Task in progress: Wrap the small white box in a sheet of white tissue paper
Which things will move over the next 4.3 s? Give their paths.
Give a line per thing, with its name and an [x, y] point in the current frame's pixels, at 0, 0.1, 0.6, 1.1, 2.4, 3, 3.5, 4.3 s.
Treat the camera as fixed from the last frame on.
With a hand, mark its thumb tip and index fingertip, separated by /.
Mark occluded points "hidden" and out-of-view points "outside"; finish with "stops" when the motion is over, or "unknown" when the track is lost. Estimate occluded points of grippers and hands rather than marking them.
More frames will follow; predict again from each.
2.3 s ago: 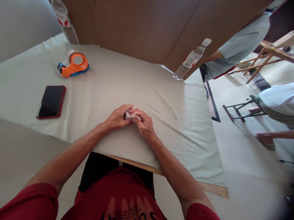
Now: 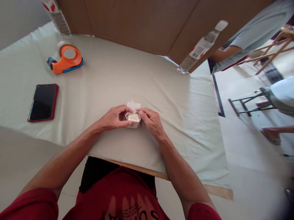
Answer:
left hand: [131, 122]/[132, 114] [131, 122]/[132, 114] [132, 124]/[134, 112] [132, 124]/[133, 116] [133, 122]/[133, 113] [132, 118]/[129, 100] stops
right hand: [139, 111]/[133, 112] [139, 111]/[133, 112] [138, 113]/[135, 114] [143, 107]/[140, 108] [137, 109]/[136, 113] [133, 121]/[131, 108] [131, 117]/[132, 104] [129, 118]/[130, 114]

